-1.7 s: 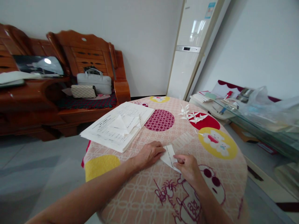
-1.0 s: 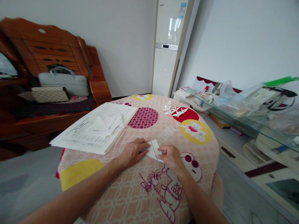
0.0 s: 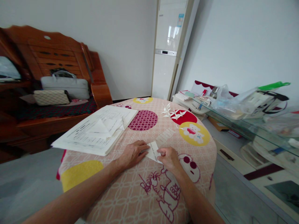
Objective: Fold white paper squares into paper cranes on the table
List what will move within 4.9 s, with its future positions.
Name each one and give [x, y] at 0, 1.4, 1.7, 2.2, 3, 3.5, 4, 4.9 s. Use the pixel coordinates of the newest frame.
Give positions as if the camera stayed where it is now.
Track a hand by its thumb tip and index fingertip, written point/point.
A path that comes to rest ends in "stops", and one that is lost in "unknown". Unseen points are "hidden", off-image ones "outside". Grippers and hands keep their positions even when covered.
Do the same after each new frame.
white printed paper square: [154, 152] [155, 153] [155, 153] [155, 152] [150, 148] stops
left hand: [147, 152]/[150, 149] [147, 153]/[150, 152] [146, 154]/[150, 154] [147, 162]/[154, 159] [150, 172]/[157, 161] [147, 176]/[152, 160] [144, 176]/[144, 158] [144, 172]/[148, 158]
right hand: [159, 157]/[157, 151] [161, 158]/[158, 152] [162, 160]/[159, 154] [163, 162]/[159, 155] [158, 154]/[150, 151] [158, 156]/[151, 153] [158, 155]/[150, 154] [160, 165]/[152, 163]

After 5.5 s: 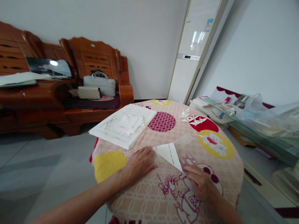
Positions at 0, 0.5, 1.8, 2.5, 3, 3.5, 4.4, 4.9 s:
white printed paper square: [170, 154] [172, 156] [167, 174] [167, 187] [168, 190] [171, 188] [170, 185] [172, 185]
left hand: [155, 164]/[154, 155] [167, 153]/[164, 146] [174, 161]/[170, 161] [170, 165]/[170, 168] [167, 167]/[170, 169] [168, 168]/[172, 171] [171, 167]/[174, 169] [172, 167]/[174, 170]
right hand: [192, 176]/[184, 179] [178, 159]/[176, 152] [176, 163]/[175, 169] [173, 168]/[176, 177] [174, 172]/[179, 182] [176, 170]/[177, 181] [178, 170]/[178, 179] [178, 169]/[178, 176]

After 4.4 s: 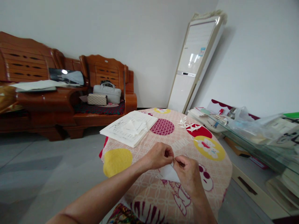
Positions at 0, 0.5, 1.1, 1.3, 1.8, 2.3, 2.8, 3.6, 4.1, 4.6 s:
white printed paper square: [169, 173] [170, 173] [172, 172] [176, 169] [182, 165] [182, 160] [176, 163] [171, 152] [171, 154] [168, 164]
left hand: [170, 159]/[172, 161] [171, 159]/[172, 162] [166, 151]/[168, 153] [159, 139]/[160, 141] [185, 136]/[189, 131] [169, 136]/[171, 147] [164, 140]/[164, 151] [164, 148]/[161, 154] [161, 153]/[167, 147] [162, 158]/[179, 154]
right hand: [176, 161]/[176, 169] [175, 161]/[175, 167] [177, 161]/[177, 165] [183, 158]/[182, 159] [191, 156]/[191, 155] [189, 154]/[189, 154] [184, 154]/[184, 156] [181, 155]/[181, 152] [180, 159]/[178, 157] [178, 157]/[174, 156]

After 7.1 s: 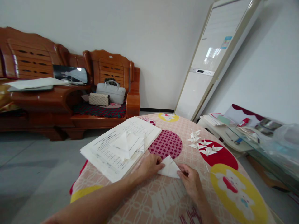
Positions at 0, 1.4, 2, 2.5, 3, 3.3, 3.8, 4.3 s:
left hand: [162, 165]/[159, 168] [160, 165]/[162, 159] [159, 165]/[162, 160] [163, 167]/[170, 167] unknown
right hand: [178, 172]/[175, 167] [178, 170]/[174, 169] [178, 169]/[173, 169] [178, 169]/[173, 169] [185, 175]/[180, 167] [190, 175]/[184, 169] [179, 172]/[175, 170] [187, 179]/[182, 172]

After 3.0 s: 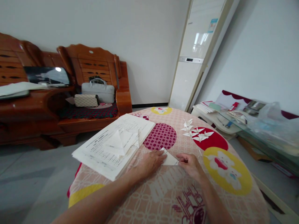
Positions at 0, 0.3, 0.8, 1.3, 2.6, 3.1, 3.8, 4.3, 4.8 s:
white printed paper square: [169, 159] [169, 158] [167, 157] [169, 158] [162, 158] [162, 158] [165, 154] [170, 155] [169, 157]
right hand: [180, 162]/[175, 156] [184, 162]/[179, 157] [175, 160]/[170, 159] [183, 165]/[177, 160] [176, 162]/[169, 158] [176, 160]/[171, 155] [174, 161]/[172, 158] [183, 155]/[182, 159] [179, 158]/[178, 158]

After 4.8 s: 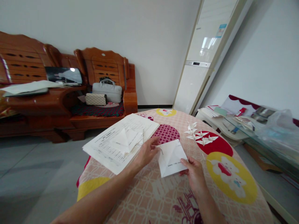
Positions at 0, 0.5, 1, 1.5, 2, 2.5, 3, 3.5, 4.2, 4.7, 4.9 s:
left hand: [159, 149]/[161, 138] [166, 164]/[176, 156] [162, 169]/[174, 160] [162, 166]/[162, 169] [158, 158]/[160, 148] [158, 160]/[161, 159] [157, 160]/[161, 159] [157, 160]/[161, 158] [158, 159]/[161, 159] [158, 160]/[163, 161] [162, 163]/[170, 159]
right hand: [182, 159]/[181, 160] [182, 158]/[181, 156] [182, 167]/[175, 163] [178, 166]/[175, 163] [179, 159]/[179, 150] [180, 160]/[176, 158] stops

